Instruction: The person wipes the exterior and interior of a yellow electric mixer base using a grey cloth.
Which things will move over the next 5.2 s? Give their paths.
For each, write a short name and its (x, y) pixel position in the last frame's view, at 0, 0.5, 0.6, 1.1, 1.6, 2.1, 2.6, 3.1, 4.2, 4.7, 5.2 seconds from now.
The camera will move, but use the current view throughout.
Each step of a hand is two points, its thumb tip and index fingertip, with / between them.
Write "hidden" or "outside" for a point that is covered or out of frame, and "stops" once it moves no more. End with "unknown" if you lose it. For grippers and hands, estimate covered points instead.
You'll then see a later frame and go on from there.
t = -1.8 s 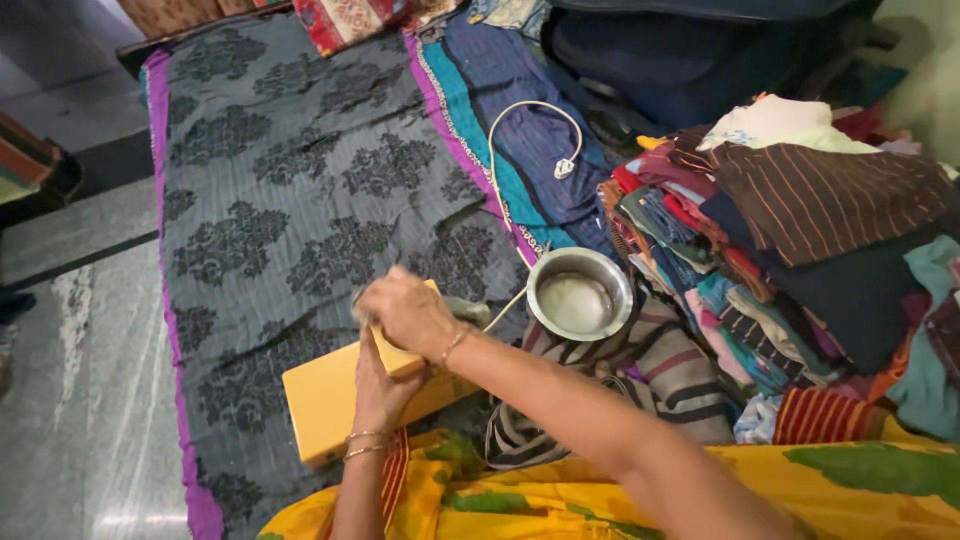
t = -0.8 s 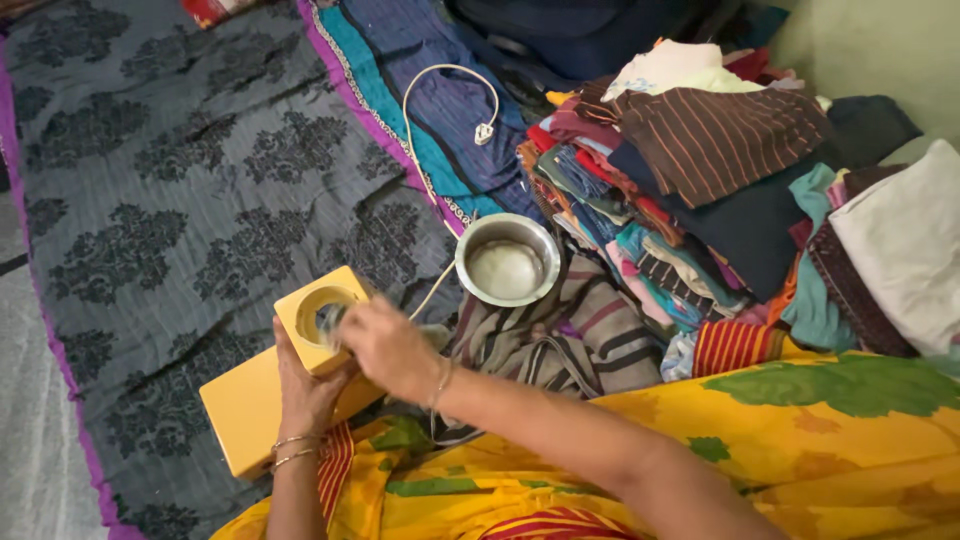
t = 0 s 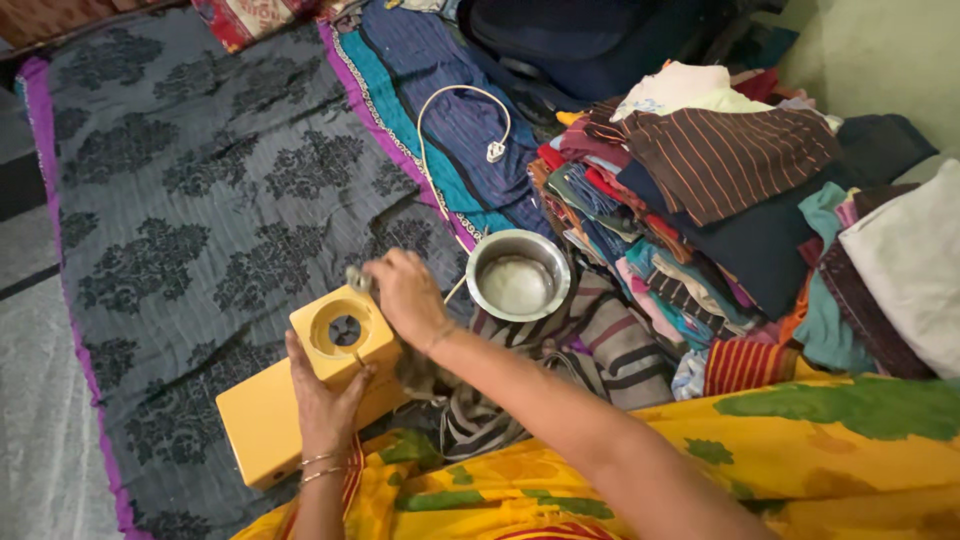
grey cloth: (367, 288) (388, 291) (382, 283) (400, 293) (358, 287) (372, 300) (394, 363) (389, 341) (366, 303) (416, 305) (390, 300)
left hand: (373, 372)/(285, 336) (371, 373)/(293, 340) (370, 373)/(294, 340) (372, 371)/(295, 341) (372, 369)/(295, 341) (369, 376)/(303, 337) (360, 389)/(274, 355) (367, 386)/(317, 333) (321, 319)/(290, 304) (320, 327)/(303, 308) (313, 328)/(303, 310)
right hand: (380, 277)/(367, 272) (313, 314)/(307, 310) (314, 328)/(298, 322) (319, 311)/(307, 300) (365, 319)/(349, 288) (361, 352)/(359, 313) (392, 308)/(387, 292) (278, 354)/(272, 320) (371, 297)/(364, 276) (422, 296)/(437, 287) (390, 311)/(395, 296)

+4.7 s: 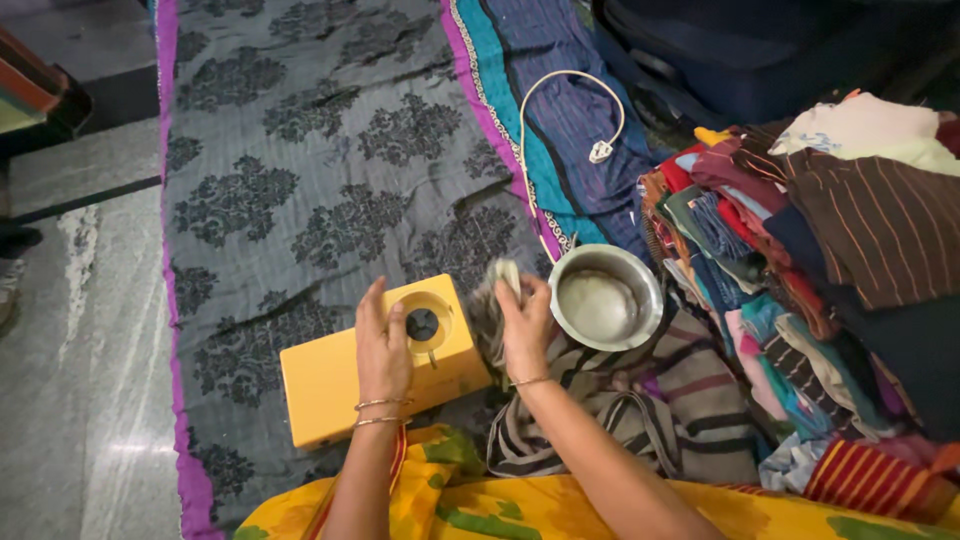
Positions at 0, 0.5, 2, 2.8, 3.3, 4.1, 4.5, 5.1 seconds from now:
yellow electric mixer base: (390, 360) (408, 354) (379, 399) (361, 393) (367, 386) (388, 353) (386, 352) (387, 363)
grey cloth: (494, 297) (464, 283) (397, 382) (367, 412) (422, 470) (334, 385) (350, 331) (371, 394)
left hand: (396, 305)/(380, 280) (388, 305)/(380, 282) (361, 317)/(364, 294) (319, 408)/(322, 395) (288, 419)/(296, 407) (260, 437)/(292, 409) (306, 409)/(298, 407) (298, 410)/(300, 406)
right hand: (502, 289)/(518, 281) (463, 296)/(469, 279) (411, 380)/(393, 363) (385, 421)/(352, 411) (415, 428)/(423, 424) (303, 448)/(290, 416) (299, 368)/(315, 328) (370, 444)/(353, 406)

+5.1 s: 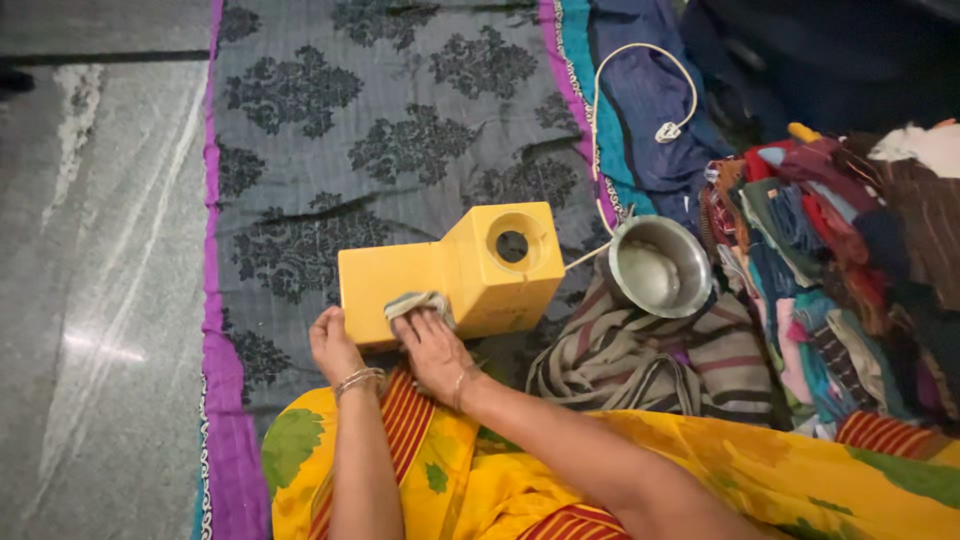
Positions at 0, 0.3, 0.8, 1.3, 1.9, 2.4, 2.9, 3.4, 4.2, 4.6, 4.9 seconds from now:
yellow electric mixer base: (450, 279) (448, 282) (433, 277) (442, 276) (420, 282) (478, 276) (478, 276) (478, 276) (458, 288) (463, 279) (465, 279)
grey cloth: (418, 309) (439, 363) (542, 309) (521, 343) (507, 273) (505, 336) (528, 327) (554, 329) (488, 222) (529, 235) (551, 274)
left hand: (335, 313)/(336, 311) (347, 311)/(344, 309) (359, 309)/(342, 307) (373, 311)/(353, 305) (372, 322)/(349, 311) (436, 338)/(421, 302) (495, 322)/(491, 309) (508, 293)/(503, 280) (452, 235)/(448, 219) stops
right hand: (409, 356)/(400, 316) (452, 374)/(432, 353) (490, 331)/(465, 299) (538, 326)/(519, 324) (448, 276)/(441, 256) (511, 325)/(507, 294) (553, 347)/(529, 288) (591, 308)/(571, 277) (504, 235)/(487, 223) (544, 262)/(532, 241) (550, 304)/(545, 271)

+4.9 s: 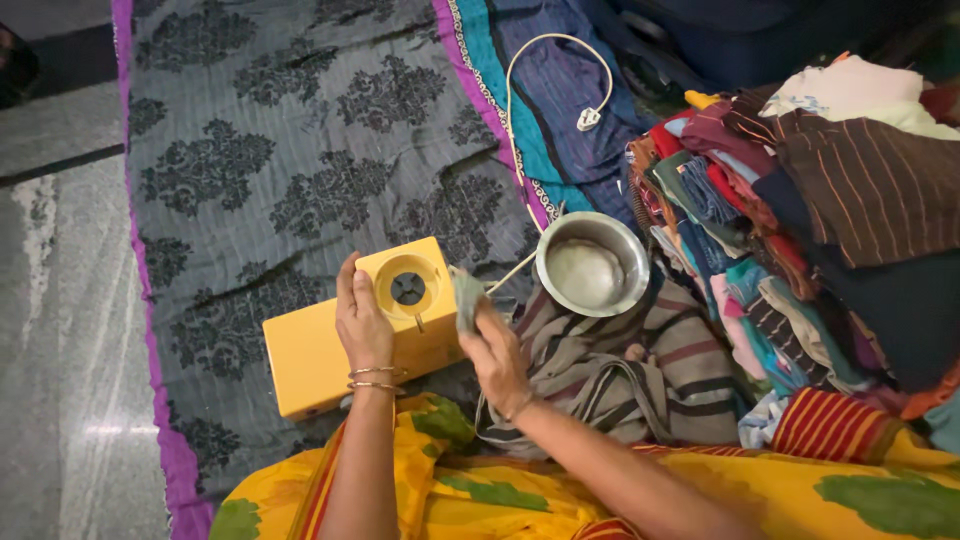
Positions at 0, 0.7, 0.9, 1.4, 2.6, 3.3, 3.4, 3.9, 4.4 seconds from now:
yellow electric mixer base: (375, 327) (374, 342) (378, 338) (402, 319) (406, 346) (404, 335) (402, 335) (399, 357) (391, 347)
grey cloth: (468, 300) (425, 263) (414, 279) (473, 335) (457, 276) (476, 359) (471, 338) (440, 299) (412, 284)
left hand: (358, 274)/(358, 257) (383, 295)/(360, 275) (401, 332)/(371, 304) (456, 412)/(399, 379) (468, 436)/(405, 392) (471, 445)/(407, 401) stops
right hand: (471, 333)/(463, 297) (429, 253)/(425, 263) (427, 283)/(414, 282) (458, 453)/(432, 445) (415, 326)/(400, 307) (479, 457)/(451, 435) (458, 410)/(432, 386) (415, 341)/(399, 323) (381, 324)/(380, 292)

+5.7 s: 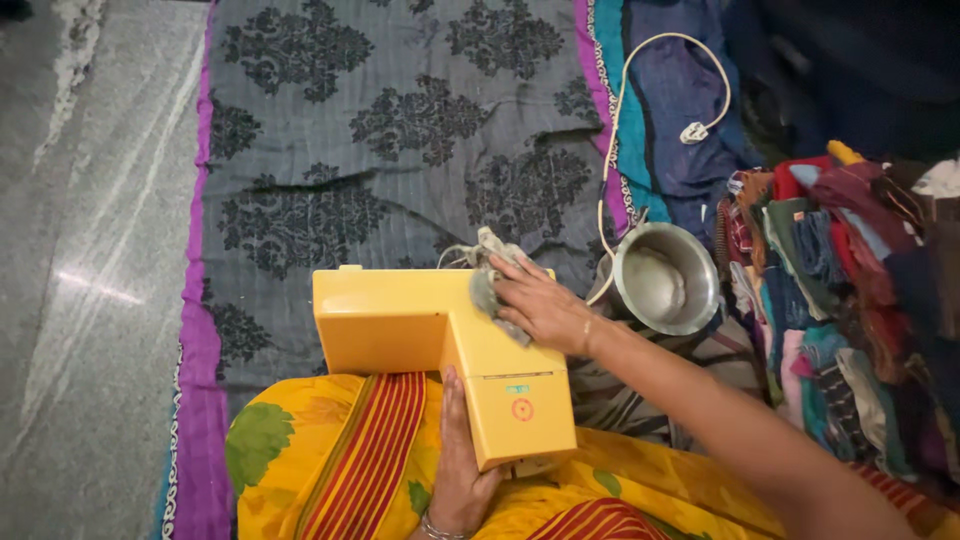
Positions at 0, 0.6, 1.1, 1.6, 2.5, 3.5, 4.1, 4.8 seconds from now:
yellow electric mixer base: (458, 333) (447, 335) (464, 335) (452, 315) (454, 310) (446, 298) (453, 298) (471, 277)
grey cloth: (494, 279) (503, 319) (551, 231) (532, 303) (578, 266) (562, 304) (550, 308) (542, 333)
left hand: (512, 447)/(453, 381) (499, 453)/(442, 388) (505, 441)/(447, 374) (498, 362)/(452, 312) (479, 256)/(467, 234) (455, 242)/(461, 220) (477, 237)/(452, 212) (472, 199)/(453, 187)
right hand: (502, 316)/(493, 288) (492, 392)/(473, 357) (566, 221)/(566, 199) (554, 339)/(540, 301) (587, 265)/(580, 237) (596, 284)/(586, 257) (567, 292)/(579, 276) (544, 338)/(549, 311)

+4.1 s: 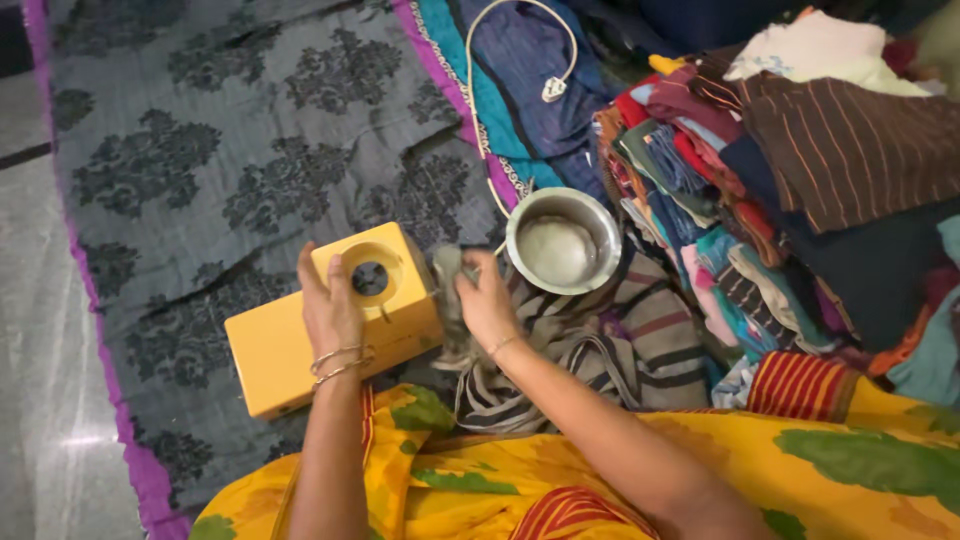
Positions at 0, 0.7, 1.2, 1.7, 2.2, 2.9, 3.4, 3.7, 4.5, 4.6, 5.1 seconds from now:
yellow electric mixer base: (342, 321) (364, 293) (357, 293) (370, 299) (357, 297) (360, 275) (344, 271) (335, 296) (349, 285) (345, 283) (367, 277)
grey cloth: (450, 293) (464, 316) (445, 285) (398, 227) (412, 240) (466, 342) (450, 321) (339, 213) (338, 270) (349, 300) (367, 316)
left hand: (336, 258)/(311, 243) (327, 222)/(312, 218) (320, 221)/(308, 218) (341, 246)/(321, 236) (326, 242)/(309, 231) (315, 192)/(300, 187) (307, 180)/(297, 173) (312, 188)/(302, 179) (319, 172)/(309, 168) (313, 166)/(306, 167) (230, 345)/(234, 365)
right hand: (459, 272)/(467, 252) (467, 320)/(464, 293) (458, 284)/(453, 255) (410, 229)/(403, 217) (422, 248)/(419, 232) (466, 303)/(462, 297) (452, 305)/(456, 294) (368, 238)/(352, 204) (364, 283)/(337, 264) (365, 318)/(347, 307) (386, 325)/(368, 314)

